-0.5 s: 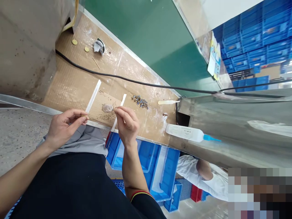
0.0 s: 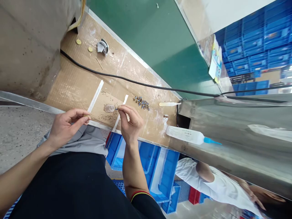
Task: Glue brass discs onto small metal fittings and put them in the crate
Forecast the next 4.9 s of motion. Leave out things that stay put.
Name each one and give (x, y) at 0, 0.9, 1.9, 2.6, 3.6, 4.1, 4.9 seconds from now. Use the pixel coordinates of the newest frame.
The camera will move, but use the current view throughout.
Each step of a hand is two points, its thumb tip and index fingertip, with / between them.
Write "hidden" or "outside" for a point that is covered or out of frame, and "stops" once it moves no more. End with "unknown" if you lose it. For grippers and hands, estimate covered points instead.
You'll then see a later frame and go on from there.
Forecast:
brass disc: (89, 117) (86, 115) (101, 125) (102, 128) (111, 131) hidden hidden
small metal fitting: (116, 108) (120, 107) (105, 125) (103, 128) (111, 134) hidden hidden
left hand: (89, 117)/(89, 115) (92, 118)/(91, 112) (103, 127)/(108, 120) (100, 129)/(107, 123) (112, 132)/(112, 120) (130, 147)/(123, 127) (118, 137)/(110, 119)
right hand: (121, 110)/(117, 108) (125, 110)/(120, 107) (109, 127)/(106, 126) (107, 135)/(104, 134) (115, 131)/(113, 129) (139, 141)/(137, 137) (135, 133)/(131, 135)

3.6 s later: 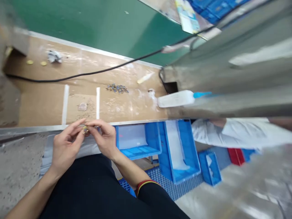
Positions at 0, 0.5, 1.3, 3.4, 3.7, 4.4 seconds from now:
small metal fitting: hidden hidden hidden (123, 102) (123, 104) (86, 108)
left hand: (86, 129)/(84, 119) (110, 136)/(102, 121) (95, 132)/(88, 118) unknown
right hand: (89, 127)/(86, 126) (129, 127)/(127, 125) (129, 122)/(127, 125) (126, 103)/(124, 103) (122, 105)/(122, 104) (91, 109)/(86, 108)

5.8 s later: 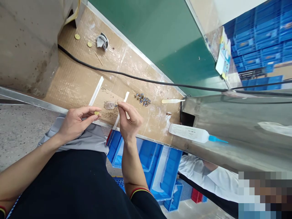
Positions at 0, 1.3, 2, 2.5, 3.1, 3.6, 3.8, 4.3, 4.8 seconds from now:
brass disc: (97, 113) (101, 118) (103, 121) (104, 126) (108, 135) (109, 132) (111, 132) (109, 131) (106, 131)
small metal fitting: (116, 105) (108, 118) (107, 121) (120, 124) (128, 130) (125, 133) (119, 133) (114, 132) (112, 131)
left hand: (100, 116)/(101, 110) (104, 121)/(106, 114) (106, 124)/(110, 116) (109, 130)/(111, 122) (112, 137)/(112, 131) (112, 136)/(115, 130) (112, 135)/(118, 127) (109, 133)/(117, 125) (108, 133)/(117, 126)
right hand: (121, 106)/(116, 104) (112, 121)/(111, 118) (111, 123)/(110, 120) (123, 125)/(124, 122) (131, 130)/(133, 127) (127, 133)/(131, 132) (121, 134)/(126, 134) (117, 134)/(119, 134) (116, 135)/(117, 135)

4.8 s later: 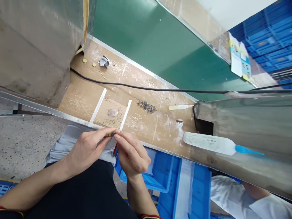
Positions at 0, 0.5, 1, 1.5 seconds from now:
brass disc: (109, 135) (111, 135) (113, 136) (123, 141)
small metal fitting: (113, 134) (110, 133) (114, 139) (123, 144)
right hand: (118, 139)/(116, 136) (114, 141)/(111, 138) (118, 135)/(117, 132) (125, 138)/(123, 138)

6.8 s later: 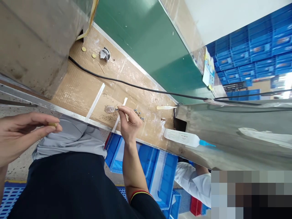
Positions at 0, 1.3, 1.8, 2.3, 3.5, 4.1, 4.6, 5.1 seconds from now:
brass disc: (52, 125) (88, 123) (94, 124) (95, 124) hidden hidden (106, 133) (116, 131)
small metal fitting: (117, 109) (124, 110) (109, 126) (114, 127) (102, 128) (105, 132) (107, 135) (115, 133)
left hand: (59, 126)/(53, 120) (91, 125)/(92, 118) (97, 125)/(96, 123) (101, 126)/(101, 121) (99, 130)/(107, 123) (98, 129)/(104, 125) (99, 130)/(108, 122) (120, 135)/(117, 120)
right hand: (121, 110)/(118, 108) (127, 112)/(126, 109) (111, 127)/(111, 125) (114, 127)/(115, 125) (105, 133)/(107, 130) (101, 136)/(101, 134) (110, 128)/(108, 129) (118, 131)/(118, 127)

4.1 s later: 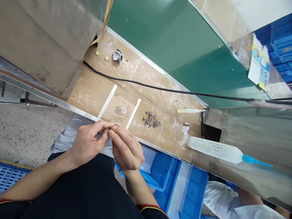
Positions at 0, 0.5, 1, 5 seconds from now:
brass disc: hidden (116, 133) (127, 132) hidden
small metal fitting: (115, 132) (117, 136) (126, 134) hidden
left hand: (108, 128)/(114, 125) (110, 130)/(119, 123) (131, 137)/(128, 122) (70, 117)/(67, 112)
right hand: (111, 136)/(111, 133) (120, 129)/(118, 130) (130, 133)/(129, 129) (132, 113)/(127, 110)

